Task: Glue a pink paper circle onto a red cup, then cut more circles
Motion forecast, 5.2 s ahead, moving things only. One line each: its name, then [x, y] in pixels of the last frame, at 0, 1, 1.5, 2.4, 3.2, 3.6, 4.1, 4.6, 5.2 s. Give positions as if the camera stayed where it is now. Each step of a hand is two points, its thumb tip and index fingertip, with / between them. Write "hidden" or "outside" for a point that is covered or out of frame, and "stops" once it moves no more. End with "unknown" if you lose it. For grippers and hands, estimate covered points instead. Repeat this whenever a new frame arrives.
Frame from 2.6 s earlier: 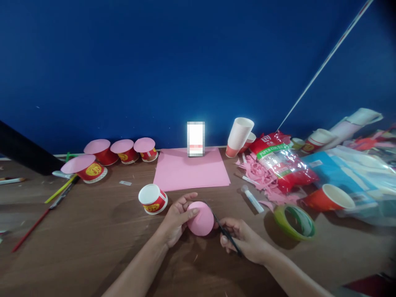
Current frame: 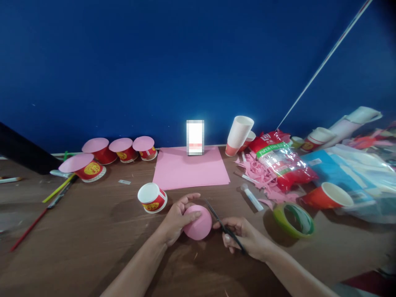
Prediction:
black-handled scissors: [224, 227] [221, 228] [221, 228] [223, 223] [242, 203] [240, 197] [235, 200] stops
white glue tube: [253, 200] [253, 200] [253, 200] [253, 200] [253, 200] [253, 200] [253, 200] [249, 202] [243, 217]
right hand: [221, 239]/[214, 229] [220, 241]/[212, 232] [220, 241]/[212, 232] [219, 232]/[218, 222] [248, 215]/[248, 211] [244, 207]/[247, 197] [239, 210]/[241, 207] [248, 205]/[248, 195] [245, 219]/[240, 206]

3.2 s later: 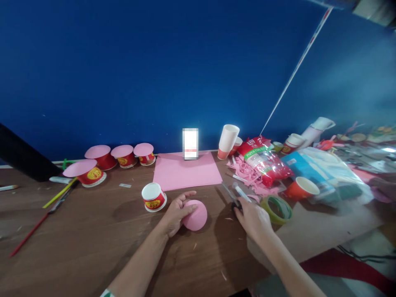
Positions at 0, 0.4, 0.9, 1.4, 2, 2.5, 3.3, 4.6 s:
pink paper circle: [195, 215] [195, 215] [194, 215] [195, 215] [198, 220] [199, 221] [200, 224] [201, 178]
white glue tube: [242, 194] [242, 194] [242, 194] [239, 195] [234, 207] [221, 211] [215, 208] [202, 202]
left hand: [197, 205]/[195, 193] [196, 206]/[195, 193] [195, 205]/[195, 193] [198, 205]/[196, 193] [197, 206]/[196, 196] [195, 205]/[200, 198] [194, 204]/[198, 197] [137, 195]/[120, 185]
right hand: [239, 208]/[239, 204] [235, 201]/[237, 192] [231, 204]/[233, 202] [238, 198]/[238, 190] [236, 210]/[232, 199] [214, 212]/[212, 206] [205, 211]/[206, 201] [204, 203]/[197, 198]

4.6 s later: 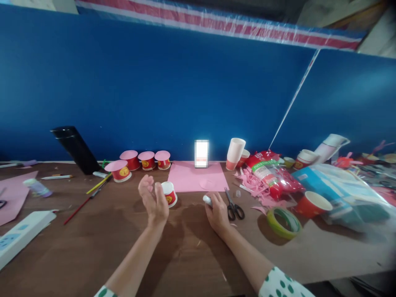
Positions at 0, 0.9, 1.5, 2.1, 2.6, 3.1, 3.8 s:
white glue tube: [208, 200] [225, 195] [217, 194] [217, 194] [218, 195] [217, 197] [216, 199]
short red paper cup: [168, 194] [201, 206] [196, 201] stops
left hand: [158, 185]/[147, 176] [204, 214]/[202, 193] [201, 207]/[194, 191] [202, 210]/[198, 193] stops
right hand: [210, 204]/[204, 198] [228, 192]/[224, 191] [214, 193]/[214, 190] [217, 190]/[218, 197] [215, 194]/[213, 192] [214, 196]/[214, 196] [212, 199]/[213, 198]

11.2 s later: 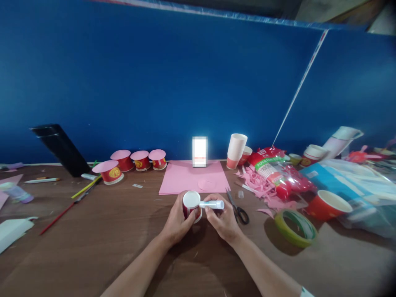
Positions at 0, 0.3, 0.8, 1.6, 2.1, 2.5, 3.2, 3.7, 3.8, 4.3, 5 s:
white glue tube: [212, 205] [212, 203] [212, 204] [213, 207] [216, 200] [220, 194] [218, 197] [216, 197] [218, 199] stops
right hand: [208, 208]/[206, 205] [208, 206]/[206, 202] [209, 209]/[206, 202] [210, 210]/[203, 206] [210, 203]/[209, 199] [216, 195]/[215, 191] [213, 197]/[212, 195] [211, 198]/[212, 197] [212, 198]/[215, 199] [211, 198]/[212, 199] [210, 201]/[211, 200]

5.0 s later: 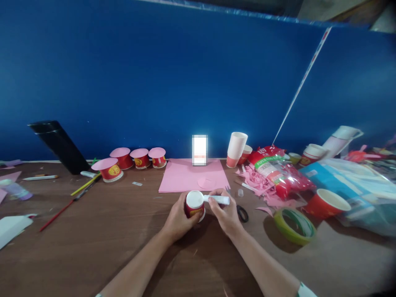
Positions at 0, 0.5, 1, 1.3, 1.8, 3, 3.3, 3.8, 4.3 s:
white glue tube: [217, 200] [217, 200] [217, 201] [217, 202] [217, 199] [219, 198] [215, 201] [214, 208] [217, 201]
right hand: [210, 198]/[211, 198] [210, 201]/[210, 199] [209, 202]/[210, 200] [210, 202]/[210, 202] [209, 201]/[211, 198] [212, 199]/[213, 196] [209, 203]/[209, 199] [209, 208]/[208, 205] [210, 203]/[211, 200]

